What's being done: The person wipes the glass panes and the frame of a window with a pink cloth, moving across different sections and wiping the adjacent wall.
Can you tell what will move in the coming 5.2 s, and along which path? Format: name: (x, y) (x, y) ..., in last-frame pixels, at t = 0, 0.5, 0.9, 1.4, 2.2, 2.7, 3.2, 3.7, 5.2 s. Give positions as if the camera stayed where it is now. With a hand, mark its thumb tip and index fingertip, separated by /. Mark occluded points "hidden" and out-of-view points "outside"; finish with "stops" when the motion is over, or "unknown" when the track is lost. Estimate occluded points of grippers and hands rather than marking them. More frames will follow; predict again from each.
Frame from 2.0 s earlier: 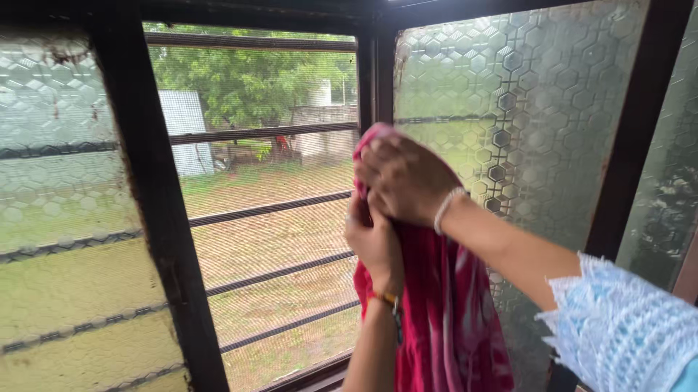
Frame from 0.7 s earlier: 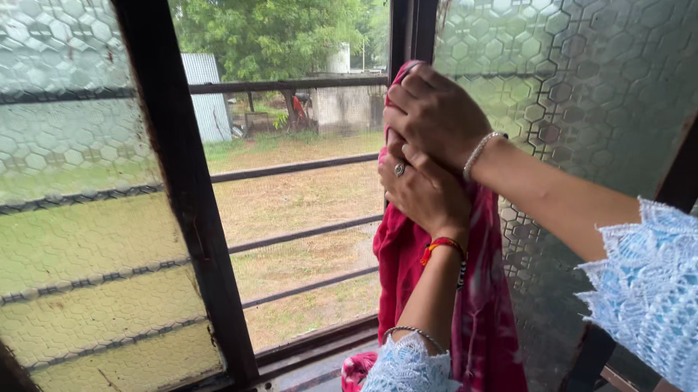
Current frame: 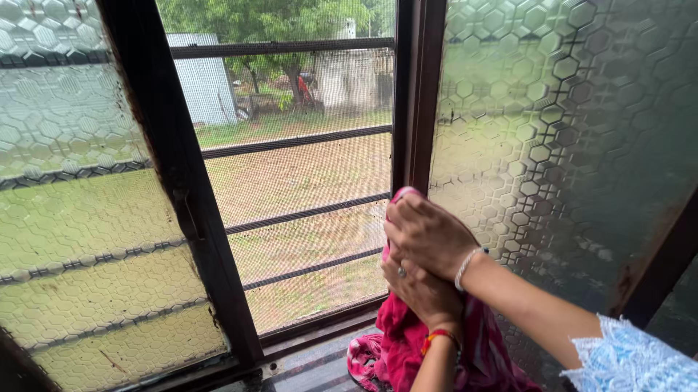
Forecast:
pink tie-dye cloth: (420, 332) (454, 370) (458, 307) (475, 324) (502, 351) (495, 366) outside (517, 383) (536, 304)
left hand: (420, 254)/(412, 239) (410, 293)/(401, 281) (416, 196)/(405, 161) unknown
right hand: (395, 235)/(400, 220) (403, 278)/(404, 265) (498, 221)/(502, 172) unknown

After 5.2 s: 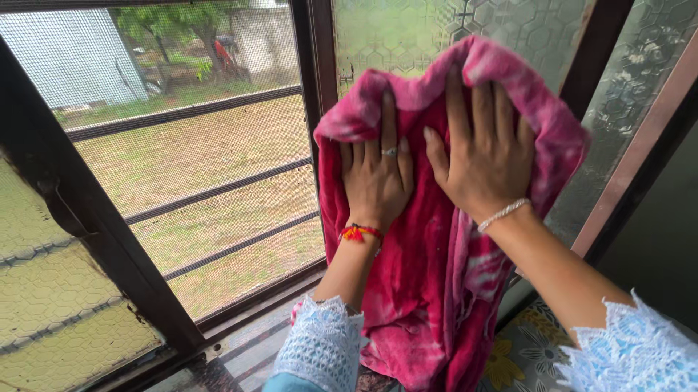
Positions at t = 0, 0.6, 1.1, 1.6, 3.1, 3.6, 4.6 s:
pink tie-dye cloth: (428, 234) (424, 291) (433, 232) (441, 206) (417, 283) (420, 305) (453, 169)
left hand: (403, 142)/(385, 98) (401, 225)/(386, 189) (394, 101)/(368, 26) (426, 32)/outside (400, 184)/(390, 129) (394, 215)/(399, 187) outside
right hand: (426, 130)/(455, 72) (426, 237)/(429, 205) (457, 124)/(500, 38) (466, 54)/outside (421, 205)/(413, 158) (438, 236)/(429, 214) outside

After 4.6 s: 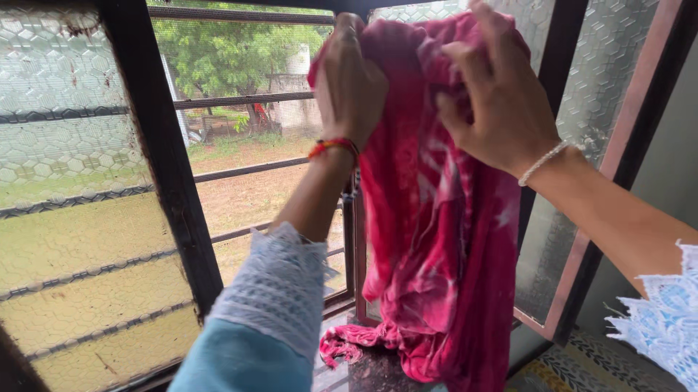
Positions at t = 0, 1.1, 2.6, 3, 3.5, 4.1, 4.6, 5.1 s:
pink tie-dye cloth: (442, 207) (416, 235) (394, 309) (416, 310) (449, 233) (435, 232) (421, 270) (403, 299)
left hand: (363, 60)/(359, 32) (393, 195)/(376, 168) (384, 304)/(366, 271) (372, 255)/(365, 241) (428, 93)/(395, 78) (409, 159)/(392, 127) (405, 213)/(394, 183) (389, 263)/(378, 238)
right hand: (455, 97)/(457, 51) (426, 191)/(422, 160) (418, 317)/(397, 294) (453, 268)/(429, 248) (440, 131)/(468, 82) (439, 164)/(452, 131) (430, 223)/(442, 194) (411, 274)/(419, 252)

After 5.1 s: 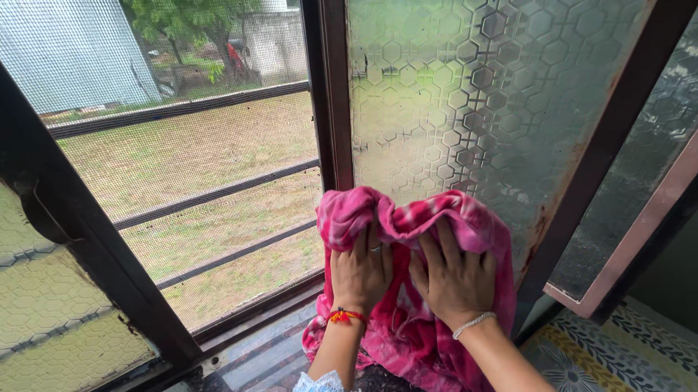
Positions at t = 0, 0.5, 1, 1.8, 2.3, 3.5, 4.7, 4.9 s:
pink tie-dye cloth: (406, 289) (398, 310) (394, 331) (346, 391) outside (583, 280) (456, 260) (488, 299)
dark-framed textured glass window shutter: (469, 82) (469, 82) (469, 82) (469, 82) (469, 82) (469, 82) (469, 82) (495, 119)
left hand: (388, 244)/(374, 214) (393, 311)/(379, 281) (379, 343)/(366, 306) outside/(294, 363) (312, 362)/(291, 352) (563, 275)/(561, 258) (547, 263)/(533, 245) (533, 269)/(520, 259)
right hand: (415, 258)/(425, 231) (404, 324)/(405, 295) (387, 360)/(389, 325) outside/(352, 377) outside/(379, 389) (617, 211)/(582, 197) (565, 196)/(533, 203) (572, 188)/(528, 196)

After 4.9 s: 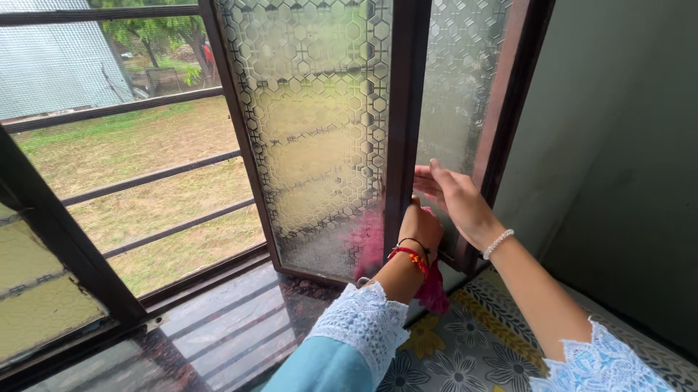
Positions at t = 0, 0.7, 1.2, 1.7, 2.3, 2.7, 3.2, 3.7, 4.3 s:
dark-framed textured glass window shutter: (316, 98) (297, 132) (233, 148) (194, 151) (130, 151) (113, 169) (120, 190) (133, 187) (131, 164)
left hand: (434, 239)/(427, 232) (419, 288)/(416, 271) (369, 323)/(363, 313) (341, 309)/(338, 308) (238, 316)/(239, 320) (176, 314)/(178, 321) (155, 305)/(149, 313) (150, 292)/(149, 297) (148, 279)/(167, 259)
right hand: (437, 163)/(413, 172) (415, 252)/(400, 251) (366, 360)/(385, 348) (324, 349)/(329, 321) (250, 363)/(254, 359) (208, 361)/(214, 358) (188, 349)/(199, 354) (199, 370)/(202, 364) (151, 322)/(179, 323)

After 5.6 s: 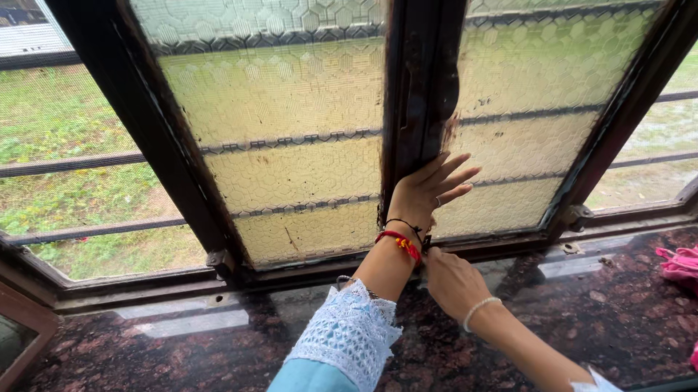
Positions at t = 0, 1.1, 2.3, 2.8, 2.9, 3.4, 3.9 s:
pink tie-dye cloth: (683, 272) (683, 272) outside outside outside outside (478, 159)
dark-framed textured glass window shutter: (529, 82) (553, 56) stops
left hand: (434, 227)/(468, 185) (438, 226)/(475, 189) outside outside outside outside (450, 58)/(360, 6)
right hand: (435, 266)/(439, 269) (563, 288)/(562, 277) outside outside outside outside (553, 18)/outside

